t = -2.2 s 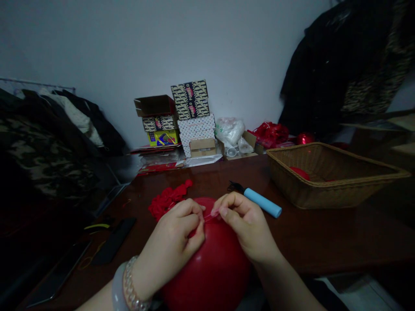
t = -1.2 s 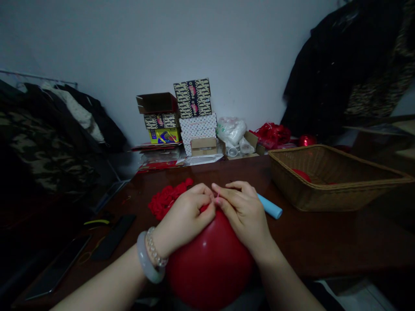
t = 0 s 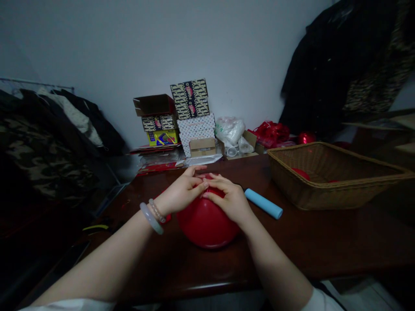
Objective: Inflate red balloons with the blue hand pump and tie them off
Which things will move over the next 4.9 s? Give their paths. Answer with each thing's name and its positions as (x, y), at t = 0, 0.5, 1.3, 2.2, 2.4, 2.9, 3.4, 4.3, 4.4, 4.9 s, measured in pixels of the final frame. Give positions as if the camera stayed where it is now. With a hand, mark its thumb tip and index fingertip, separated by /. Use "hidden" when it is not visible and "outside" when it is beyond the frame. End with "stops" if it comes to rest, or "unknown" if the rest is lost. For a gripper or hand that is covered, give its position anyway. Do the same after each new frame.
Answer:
inflated red balloon: (207, 215) (196, 223) (192, 223) (187, 223) (185, 225) (188, 225) (187, 225) (191, 228) (190, 228) (180, 219)
left hand: (209, 185)/(206, 196) (196, 192)/(195, 192) (186, 202)/(195, 198) (187, 216)/(178, 223) (183, 203)/(189, 201) (187, 187)/(187, 175) (197, 202)/(200, 192) (194, 206)/(199, 206) (194, 210)/(198, 211) (191, 211)/(195, 210)
right hand: (205, 195)/(203, 181) (200, 201)/(194, 201) (194, 210)/(190, 214) (199, 199)/(198, 202) (198, 199)/(197, 203) (194, 203)/(192, 207) (198, 200)/(195, 202) (204, 198)/(194, 192) (204, 201)/(192, 196) (202, 219)/(203, 221)

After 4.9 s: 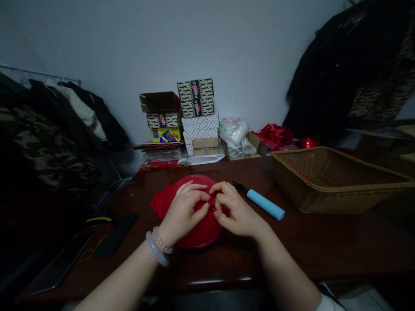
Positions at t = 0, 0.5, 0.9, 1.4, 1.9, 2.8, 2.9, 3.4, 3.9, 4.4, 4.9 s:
inflated red balloon: (197, 212) (202, 212) (200, 205) (203, 216) (208, 213) (206, 213) (206, 212) (203, 206) (207, 208) (205, 214) (203, 221)
left hand: (208, 204)/(212, 204) (202, 198)/(205, 196) (207, 207)/(212, 203) (204, 198)/(203, 197) (204, 202)/(202, 195) (205, 205)/(206, 203) (206, 206)/(207, 203) (203, 205)/(203, 207) (199, 199)/(199, 204) (201, 198)/(201, 203) (210, 201)/(209, 200)
right hand: (218, 213)/(220, 215) (215, 198)/(207, 194) (215, 193)/(211, 185) (207, 201)/(203, 190) (212, 200)/(210, 201) (209, 204)/(213, 207) (210, 204)/(212, 207) (206, 206)/(207, 210) (203, 206)/(206, 207) (210, 198)/(209, 200) (213, 195)/(210, 197)

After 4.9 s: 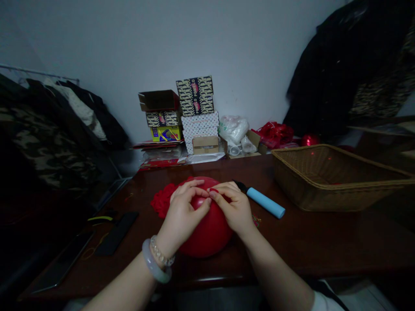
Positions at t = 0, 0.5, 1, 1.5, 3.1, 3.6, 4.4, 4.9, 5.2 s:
inflated red balloon: (203, 219) (204, 221) (200, 222) (203, 217) (204, 197) (272, 188) (341, 135) (326, 149) (328, 151)
left hand: (209, 199)/(208, 198) (212, 201)/(210, 195) (210, 201)/(209, 199) (177, 185)/(175, 184) unknown
right hand: (212, 193)/(209, 195) (215, 190)/(209, 189) (209, 195)/(203, 192) (200, 211)/(205, 180) (215, 202)/(226, 163) (309, 251)/(391, 195) (408, 154)/outside (387, 159)/outside (383, 163)/outside

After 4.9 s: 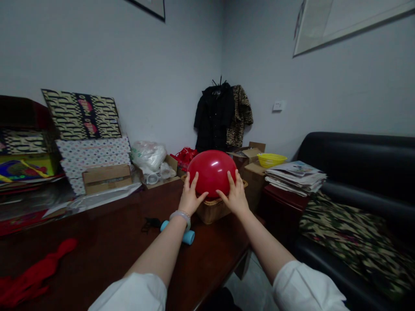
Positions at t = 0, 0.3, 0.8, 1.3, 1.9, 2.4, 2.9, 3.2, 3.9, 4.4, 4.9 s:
inflated red balloon: (212, 175) (213, 176) (214, 184) stops
left hand: (206, 192)/(197, 173) (207, 196)/(201, 176) (200, 214)/(194, 194) (129, 287)/(126, 249) outside outside outside outside outside outside outside
right hand: (218, 190)/(229, 172) (218, 193)/(226, 176) (207, 209)/(212, 192) (138, 286)/(148, 251) outside outside outside outside outside outside outside

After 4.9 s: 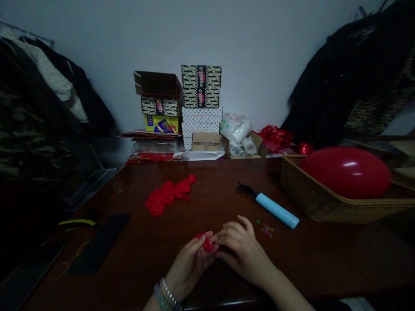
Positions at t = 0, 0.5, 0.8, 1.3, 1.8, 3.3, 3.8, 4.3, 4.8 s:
small red balloon: (206, 243) (192, 234) (179, 231) (160, 222) (160, 222) (142, 230) (152, 221) (154, 221) (160, 221)
blue hand pump: (272, 208) (271, 207) (266, 201) (217, 227) (219, 227) (206, 245) (209, 237) (209, 236) (211, 231)
left hand: (206, 236)/(210, 235) (195, 233)/(197, 225) (182, 227)/(183, 219) (162, 222)/(161, 209) (161, 220)/(160, 209) (151, 212)/(164, 208) (159, 213)/(161, 211) (162, 215)/(163, 211) (162, 215)/(164, 212)
right hand: (224, 248)/(221, 241) (272, 214)/(280, 204) (269, 210)/(274, 201) (226, 239)/(221, 219) (227, 238)/(221, 219) (210, 262)/(206, 238) (214, 253)/(210, 233) (213, 253)/(211, 230) (217, 247)/(215, 225)

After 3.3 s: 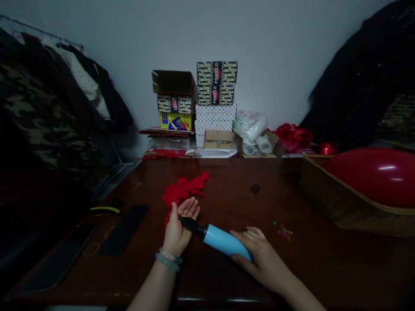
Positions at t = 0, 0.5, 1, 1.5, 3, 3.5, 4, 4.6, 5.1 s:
small red balloon: (169, 219) (177, 212) (178, 212) (183, 212) (168, 214) hidden hidden (164, 226) (146, 230)
blue hand pump: (220, 240) (225, 233) (224, 232) (226, 228) (216, 239) (214, 242) (213, 247) (212, 243) (216, 240)
left hand: (176, 203)/(187, 200) (182, 204)/(185, 203) (184, 207)/(185, 203) (185, 207)/(187, 204) (179, 206)/(179, 198) (168, 203)/(173, 218) (173, 204)/(173, 221) (172, 208)/(174, 223) (158, 209)/(159, 222)
right hand: (235, 256)/(229, 232) (238, 247)/(234, 227) (237, 247)/(234, 224) (240, 242)/(238, 220) (228, 254)/(226, 231) (227, 257)/(224, 234) (226, 269)/(223, 237) (229, 257)/(222, 235) (235, 252)/(226, 232)

